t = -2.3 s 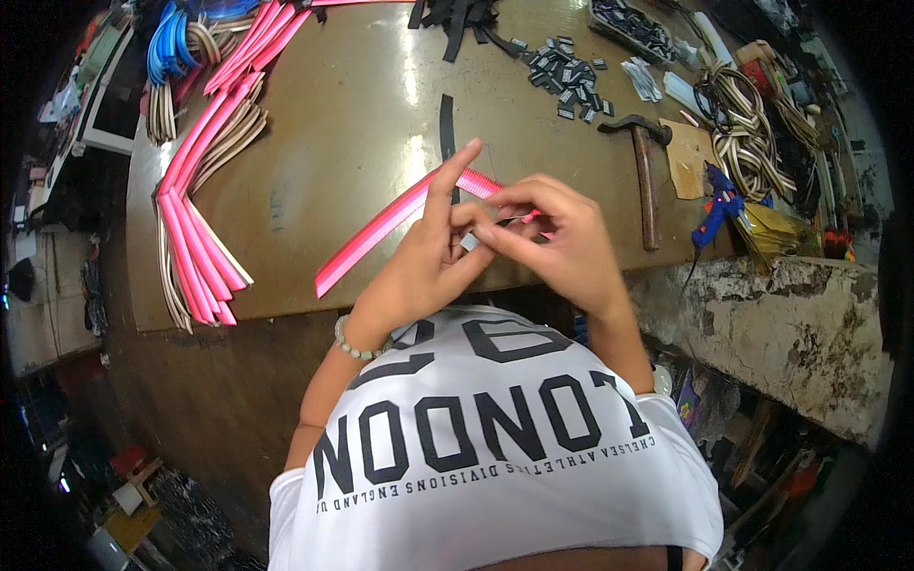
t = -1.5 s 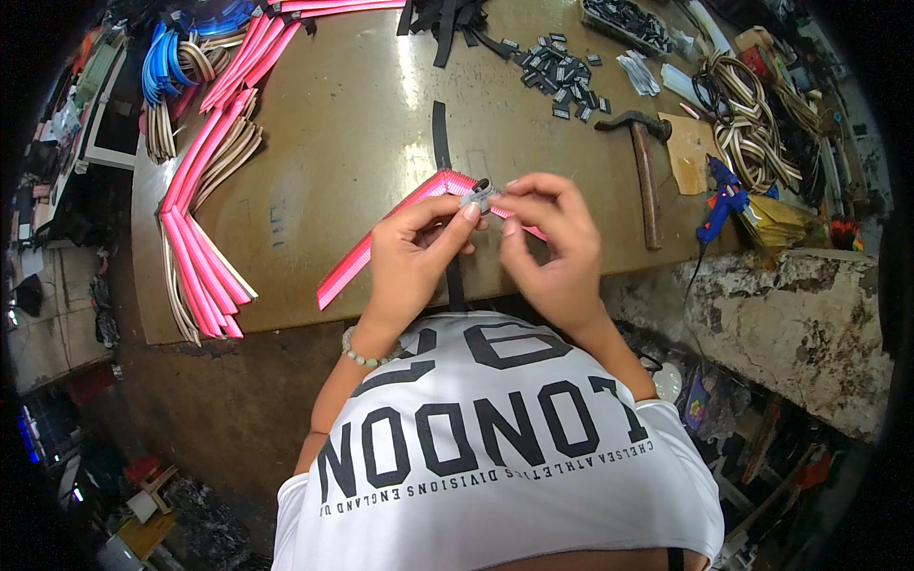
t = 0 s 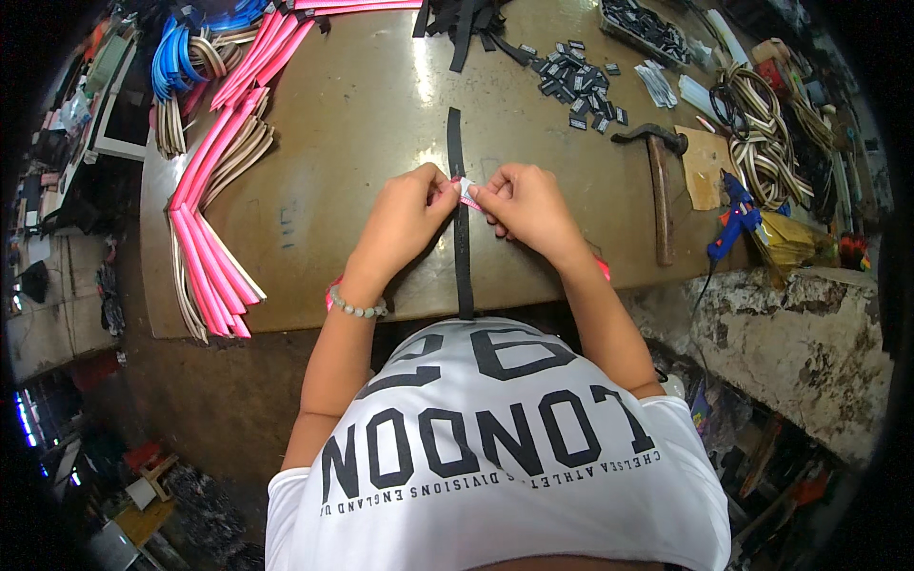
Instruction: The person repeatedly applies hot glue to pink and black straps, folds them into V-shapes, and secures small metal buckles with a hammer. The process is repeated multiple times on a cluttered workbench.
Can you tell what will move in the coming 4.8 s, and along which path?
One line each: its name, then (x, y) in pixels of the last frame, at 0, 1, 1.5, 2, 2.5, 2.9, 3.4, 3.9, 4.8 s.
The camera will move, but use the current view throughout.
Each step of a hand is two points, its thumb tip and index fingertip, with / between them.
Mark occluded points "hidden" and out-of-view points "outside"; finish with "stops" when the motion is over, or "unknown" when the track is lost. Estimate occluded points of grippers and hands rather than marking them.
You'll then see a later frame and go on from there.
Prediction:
claw hammer with wooden handle: (658, 178) (658, 178) (658, 178) (658, 178) (658, 178) (580, 182) (530, 191) (656, 194) (650, 195)
pink V-shaped strap: (460, 191) (455, 190) (456, 186) (467, 195) (456, 206) (452, 209) (452, 209) (447, 213) (287, 5)
black webbing strip: (463, 228) (467, 230) (466, 217) (476, 168) (461, 126) (457, 134) (457, 134) (463, 133) (318, 20)
white and black printed label: (467, 190) (463, 189) (465, 184) (469, 188) (473, 210) (473, 210) (473, 210) (464, 217) hidden
left hand: (459, 186)/(440, 192) (448, 226)/(443, 208) (449, 199)/(437, 191) (458, 198)/(439, 197) (461, 216)/(466, 188) (417, 203)/(423, 172) (437, 213)/(426, 190) (436, 224)/(423, 213) outside
right hand: (473, 191)/(489, 205) (468, 194)/(488, 204) (469, 196)/(489, 199) (456, 150)/(444, 138) (586, 111)/(599, 86) (572, 218)/(585, 221) (553, 225)/(565, 244) (659, 211)/(677, 224) (653, 215)/(671, 226)

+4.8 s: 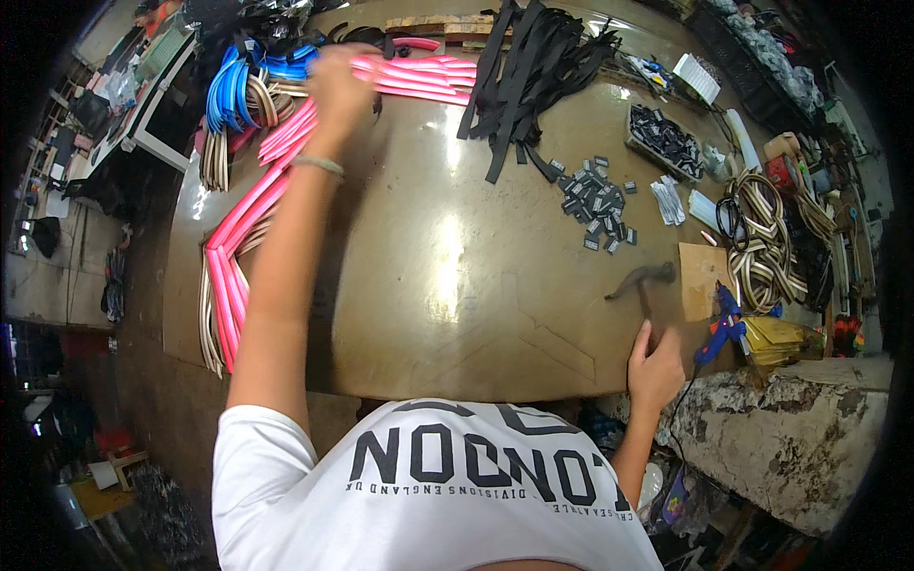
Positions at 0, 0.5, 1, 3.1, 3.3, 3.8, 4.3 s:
blue hot glue gun: (727, 323) (727, 323) (727, 323) (512, 300) (715, 259) (709, 305) (709, 316)
black webbing strip: (371, 94) (339, 59) (339, 59) hidden hidden hidden hidden
black webbing strip: hidden hidden (478, 253) (469, 272) stops
pink V-shaped strap: hidden hidden hidden hidden hidden (215, 248) (463, 272)
left hand: (380, 62)/(368, 50) (448, 141)/(439, 156) (456, 369)/(447, 363) (467, 370)/(466, 333) (345, 308)/(341, 284) (216, 239)/(200, 241) (438, 296)/(436, 271)
right hand: (647, 325)/(663, 334) (596, 304)/(604, 290) (481, 186)/(489, 192) (523, 297)/(535, 267) (701, 262)/(707, 264) (684, 323)/(693, 320) (473, 303)/(479, 270)

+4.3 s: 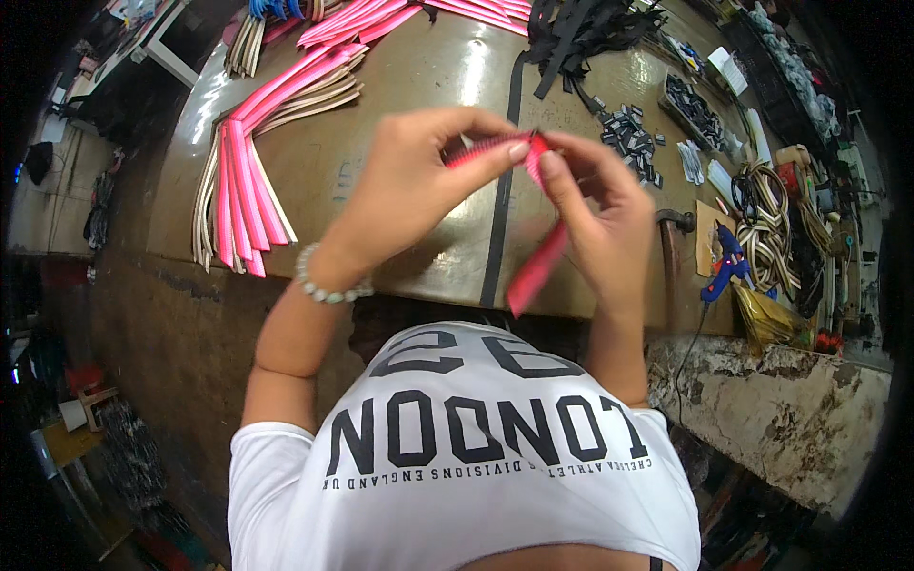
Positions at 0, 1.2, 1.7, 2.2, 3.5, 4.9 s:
blue hot glue gun: (730, 261) (730, 261) (666, 192) (572, 194) (731, 269) (731, 269)
pink V-shaped strap: (533, 144) (502, 194) (503, 195) (503, 195) (501, 213) (503, 224)
left hand: (506, 160)/(503, 141) (486, 204)/(497, 197) (489, 200)/(487, 192) (490, 201)/(486, 192) (487, 216)/(484, 209) (485, 233)/(487, 224)
right hand: (538, 176)/(544, 149) (636, 252)/(643, 269) (668, 214)/(678, 202) (561, 207)/(586, 185) (573, 211)/(568, 204) (522, 240)/(524, 218)

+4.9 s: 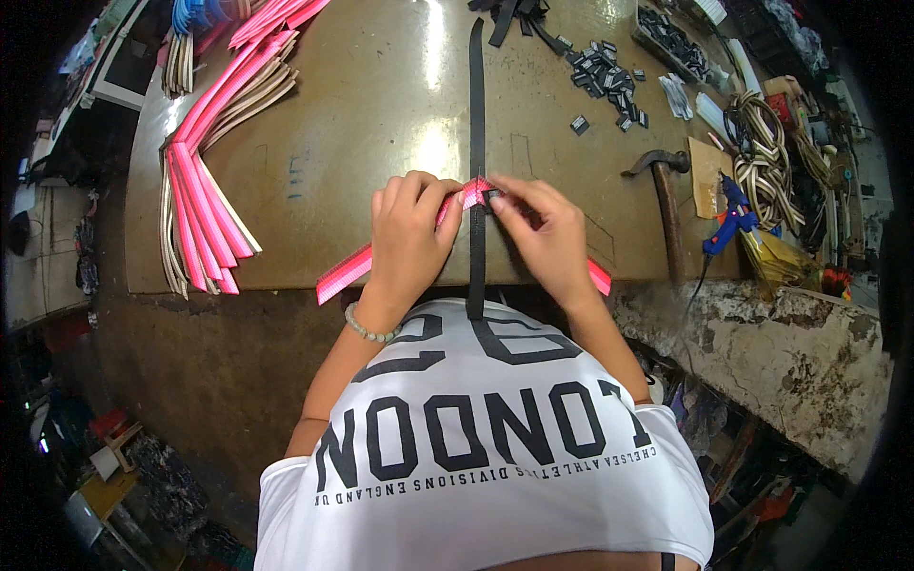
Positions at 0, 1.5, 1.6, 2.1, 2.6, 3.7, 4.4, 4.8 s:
claw hammer with wooden handle: (667, 200) (667, 200) (667, 200) (667, 200) (667, 200) (523, 225) (661, 191) (664, 198)
black webbing strip: (478, 160) (473, 143) (472, 125) (474, 120) (475, 122) (469, 119) (482, 111) (501, 95)
pink V-shaped strap: (476, 190) (467, 193) (469, 195) (475, 189) (473, 188) (464, 194) (494, 178) (476, 159)
left hand: (457, 203)/(457, 192) (471, 201)/(457, 184) (472, 203)/(456, 185) (475, 201)/(472, 177) (471, 200)/(474, 171) (420, 202)/(427, 184) (473, 205)/(463, 194) (486, 190)/(474, 183)
right hand: (498, 204)/(497, 179) (473, 189)/(469, 167) (470, 181)/(472, 165) (503, 157)/(514, 145) (516, 223)/(493, 198) (521, 237)/(543, 229) (646, 199)/(660, 183) (471, 164)/(492, 184)

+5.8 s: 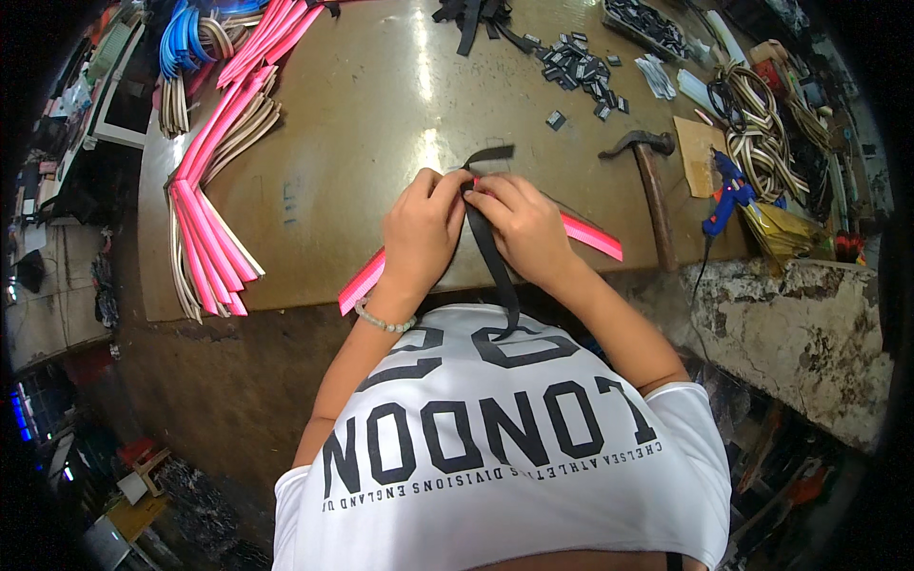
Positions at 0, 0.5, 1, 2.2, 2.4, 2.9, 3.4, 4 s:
blue hot glue gun: (731, 193) (731, 193) (589, 133) (729, 189) (725, 179) (726, 199) stops
black webbing strip: (483, 236) (485, 227) (471, 215) (471, 215) (474, 196) stops
pink V-shaped strap: (468, 193) (467, 185) (468, 180) (466, 182) (464, 165) stops
small stack of printed labels: hidden hidden hidden hidden hidden (657, 71) (454, 169) (425, 194)
left hand: (459, 195)/(460, 182) (459, 191)/(465, 169) (480, 222)/(458, 191) (449, 205)/(445, 192) (450, 191)/(450, 180) (456, 194)/(459, 184) (441, 169)/(464, 155) (439, 182)/(443, 181)
right hand: (487, 213)/(476, 195) (637, 218)/(651, 220) (610, 150)/(620, 132) (720, 199)/(722, 225) (709, 187)/(710, 205) (660, 74)/(668, 75) (478, 181)/(473, 183) (470, 179)/(463, 172)

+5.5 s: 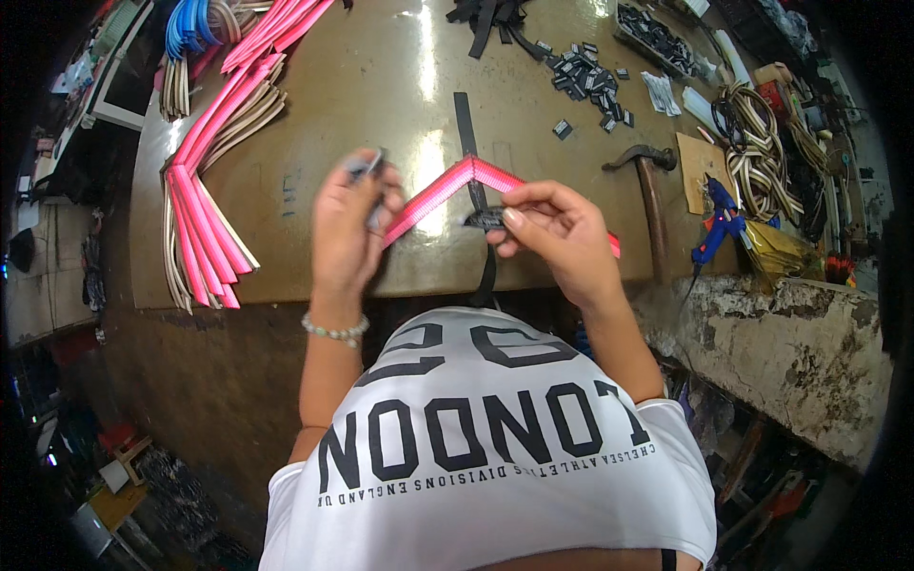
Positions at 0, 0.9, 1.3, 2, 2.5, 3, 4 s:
black webbing strip: (478, 197) (478, 197) (478, 197) (478, 197) (478, 197) (478, 197) (505, 178)
small stack of printed labels: (370, 174) (439, 213) (395, 205) (411, 231) (428, 210) (439, 175) (449, 191)
white and black printed label: (486, 218) (466, 207) (458, 225) (468, 224) (474, 198) (466, 174) (468, 184)
left hand: (362, 170)/(368, 159) (404, 178)/(453, 156) (421, 192)/(435, 185) (459, 225)/(453, 218) (459, 200)/(451, 198) (458, 176)/(443, 173) (462, 191)/(455, 180)
right hand: (512, 215)/(504, 195) (466, 211)/(448, 205) (476, 220)/(466, 223) (473, 233)/(466, 216) (483, 193)/(480, 193) (470, 169)/(480, 166) (484, 165)/(471, 155)

